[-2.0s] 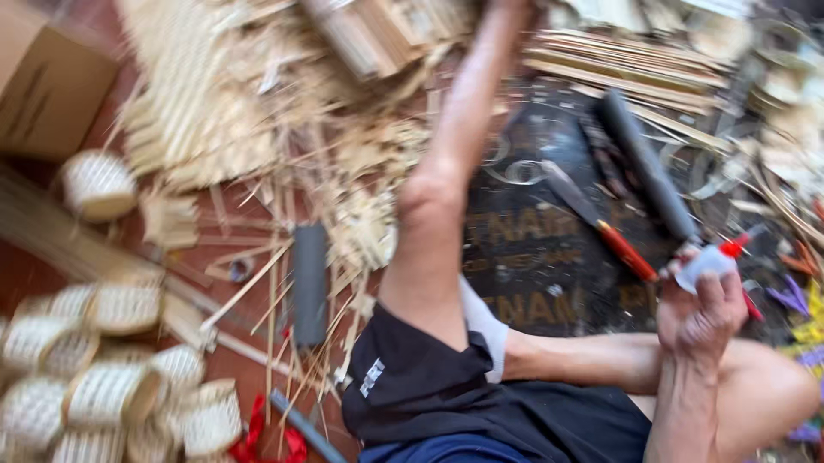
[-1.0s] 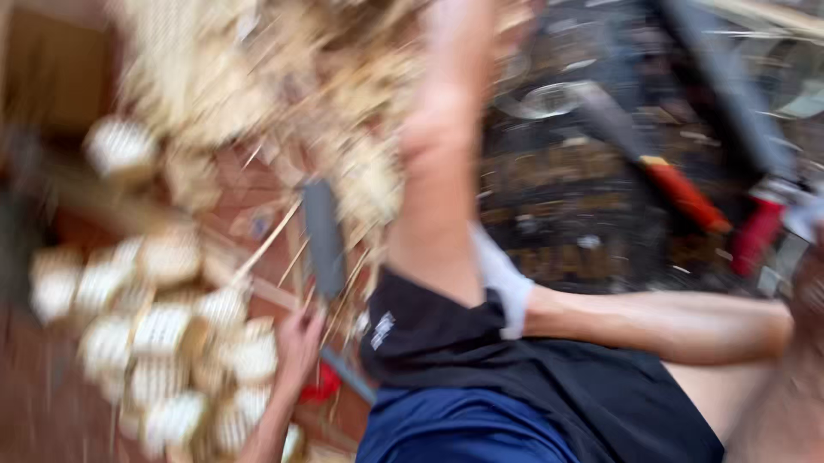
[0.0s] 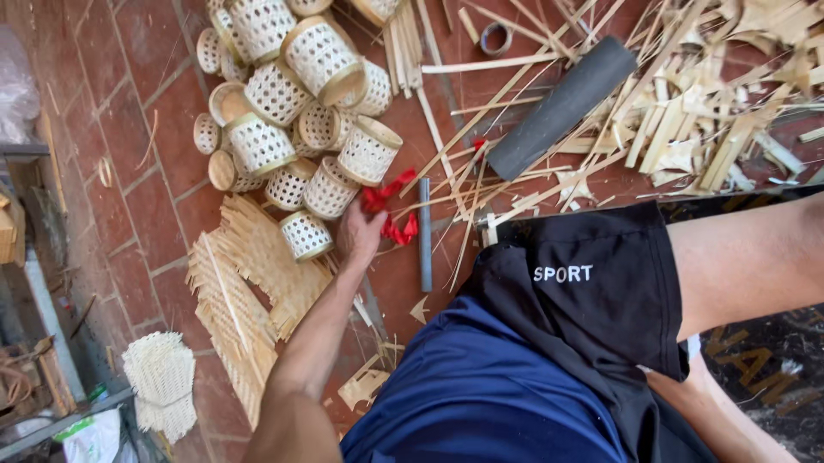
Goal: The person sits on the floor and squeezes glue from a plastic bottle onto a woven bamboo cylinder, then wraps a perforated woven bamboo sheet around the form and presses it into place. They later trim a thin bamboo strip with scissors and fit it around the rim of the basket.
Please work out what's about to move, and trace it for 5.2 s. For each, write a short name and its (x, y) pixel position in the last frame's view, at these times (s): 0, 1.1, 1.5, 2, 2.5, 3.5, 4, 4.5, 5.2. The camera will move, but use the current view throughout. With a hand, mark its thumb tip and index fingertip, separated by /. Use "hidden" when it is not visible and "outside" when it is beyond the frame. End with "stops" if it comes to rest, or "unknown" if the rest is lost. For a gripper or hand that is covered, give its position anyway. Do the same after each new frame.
red cloth rag: (389, 210) hidden outside outside outside outside outside outside outside
left hand: (384, 211)/(366, 193) outside outside outside outside outside outside outside outside
right hand: (634, 330)/(632, 299) outside outside outside outside outside outside outside/(721, 444) outside

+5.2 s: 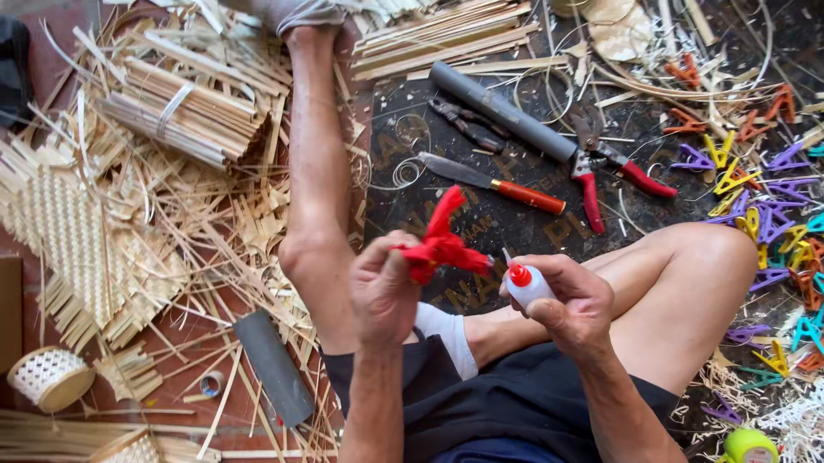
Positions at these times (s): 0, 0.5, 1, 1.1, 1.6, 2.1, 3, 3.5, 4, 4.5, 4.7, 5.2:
white glue bottle with red cap: (529, 287) (517, 306) (516, 316) (520, 312) (505, 312) (482, 331) (787, 33) (758, 35) (755, 22) stops
red cloth rag: (440, 247) (494, 272) (348, 250) (392, 249) (501, 269) (330, 252) hidden hidden hidden hidden outside outside
knife with red-orange handle: (494, 184) (494, 184) (494, 184) (494, 184) (494, 184) (494, 184) (494, 184) (494, 184) (494, 184) (489, 173) (486, 172) (515, 141)
left hand: (391, 256)/(404, 248) (472, 303)/(478, 281) (280, 256)/(300, 270) (327, 253)/(337, 261) (459, 302)/(470, 276) (318, 259)/(313, 255) outside outside outside (229, 239)/(212, 253) (338, 293)/(327, 298) (343, 268)/(343, 260)
right hand: (540, 311)/(520, 265) (507, 327)/(498, 289) (499, 334)/(511, 290) (508, 328)/(517, 282) (497, 328)/(494, 287) (476, 347)/(485, 303) (770, 24)/outside (748, 38)/outside (570, 216)/(568, 202) (514, 206)/(522, 173) (497, 183)/(496, 156) (527, 146)/(528, 131)

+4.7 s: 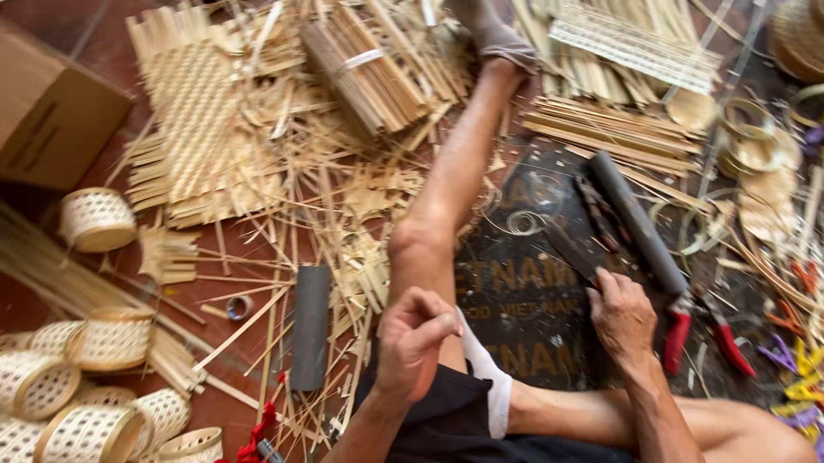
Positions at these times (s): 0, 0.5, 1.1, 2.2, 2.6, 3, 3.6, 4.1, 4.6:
perforated woven bamboo sheet: (633, 46) (633, 46) (633, 46) (633, 42) outside (479, 283) (417, 347) (433, 345) (437, 348)
knife with red-orange handle: (595, 280) (630, 267) (624, 292) stops
left hand: (444, 321)/(434, 320) (431, 292)/(435, 284) (480, 296)/(487, 291) (523, 326)/(524, 325) (529, 307)/(531, 306) (349, 269)/(402, 244) (388, 285)/(389, 262) (391, 351)/(417, 346) (411, 372)/(437, 347)
right hand: (588, 291)/(601, 268) (627, 274)/(636, 263) (683, 363)/(705, 352) (680, 86)/(684, 90) (749, 31)/(753, 32) (549, 327)/(552, 321) (441, 450)/(437, 423) (452, 310)/(434, 312) (458, 322)/(446, 320)

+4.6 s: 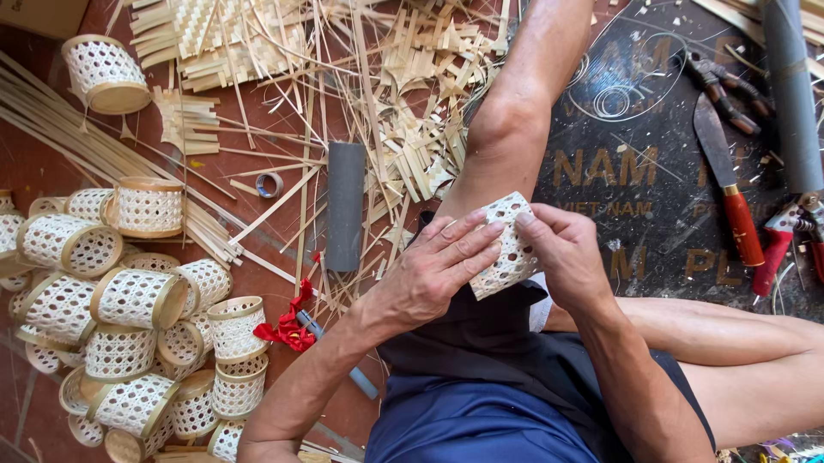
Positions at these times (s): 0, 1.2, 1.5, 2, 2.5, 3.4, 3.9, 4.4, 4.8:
perforated woven bamboo sheet: (500, 244) (476, 283) (471, 271) (475, 279) (476, 289) (437, 238) (442, 219) (390, 217) (395, 219)
left hand: (463, 268)/(498, 244) (438, 316)/(443, 305) (436, 311)/(439, 299) (448, 319)/(450, 304) (440, 316)/(459, 306) (408, 264)/(396, 233) (440, 259)/(430, 180) (417, 259)/(379, 180) (420, 258)/(381, 181)
right hand: (522, 218)/(505, 214) (505, 317)/(495, 302) (498, 309)/(490, 291) (499, 312)/(495, 299) (489, 318)/(484, 301) (463, 274)/(474, 258) (447, 207)/(438, 210) outside outside

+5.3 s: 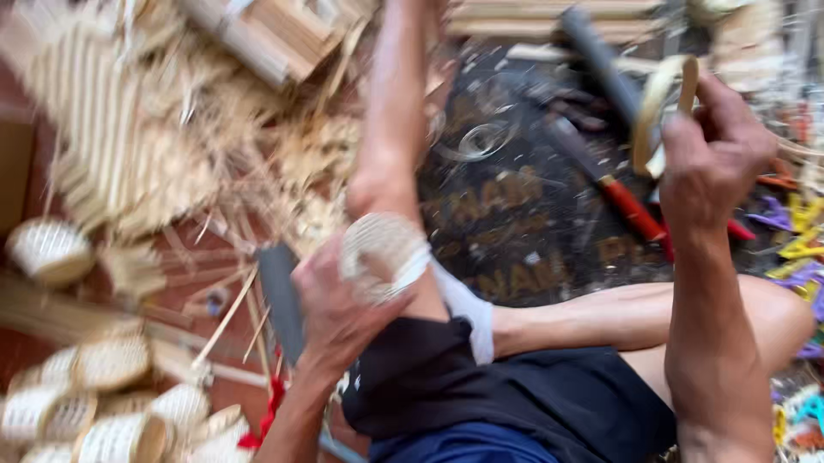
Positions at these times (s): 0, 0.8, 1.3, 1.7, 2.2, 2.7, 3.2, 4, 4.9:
perforated woven bamboo sheet: (384, 258) (390, 264) (387, 269) (387, 270) (388, 269) (388, 263) (388, 269) (392, 273) (474, 237)
thin bamboo ring: (663, 116) (418, 256) (413, 263) (414, 266) (420, 268) (414, 316) (413, 265) (416, 270) (480, 234)
left hand: (410, 286)/(357, 240) (434, 280)/(366, 259) (431, 288)/(364, 266) (429, 283)/(364, 251) (424, 278)/(373, 248) (425, 286)/(376, 246) (430, 281)/(368, 251) (429, 291)/(371, 266) (487, 269)/(452, 198)
right hand: (679, 121)/(679, 82) (448, 243)/(435, 225) (444, 250)/(434, 233) (409, 300)/(434, 235) (419, 302)/(444, 218) (411, 289)/(421, 268) (411, 219)/(421, 220) (435, 237)/(426, 237) (487, 279)/(500, 234)

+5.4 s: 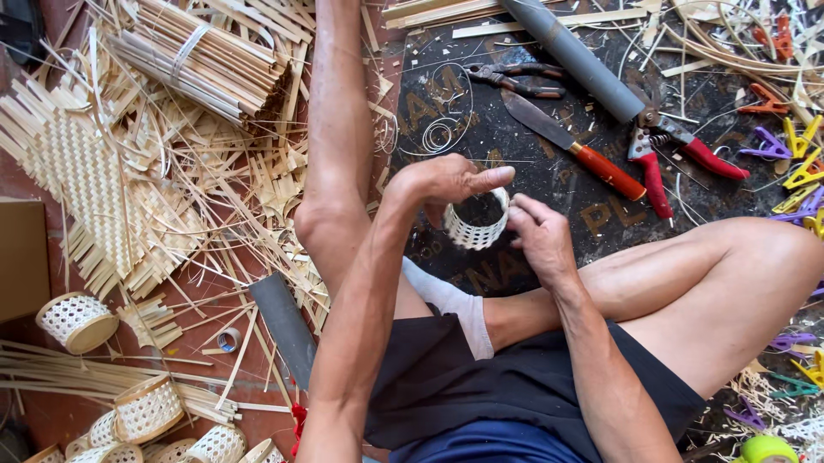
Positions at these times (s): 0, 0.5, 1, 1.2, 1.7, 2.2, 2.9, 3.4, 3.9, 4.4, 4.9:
perforated woven bamboo sheet: (476, 217) (493, 220) (489, 232) (490, 236) (491, 241) stops
thin bamboo ring: hidden hidden hidden hidden hidden hidden outside (493, 187) (499, 231) (507, 248) (499, 252)
left hand: (504, 178)/(472, 195) (486, 183)/(484, 190) (489, 190)/(488, 193) (491, 193)/(488, 200) (491, 205)/(491, 204) (476, 218)/(464, 210) (465, 216)/(467, 206) (456, 196)/(463, 175) (460, 250)/(468, 232) (480, 267)/(488, 263) (478, 244)/(465, 222)
right hand: (509, 214)/(511, 198) (516, 190)/(512, 184) (512, 204)/(508, 192) (503, 210)/(508, 207) (503, 212)/(513, 213) (549, 207)/(545, 198) outside (545, 211)/(521, 192) (560, 232)/(541, 222) (569, 241)/(543, 236) (527, 232)/(525, 222)

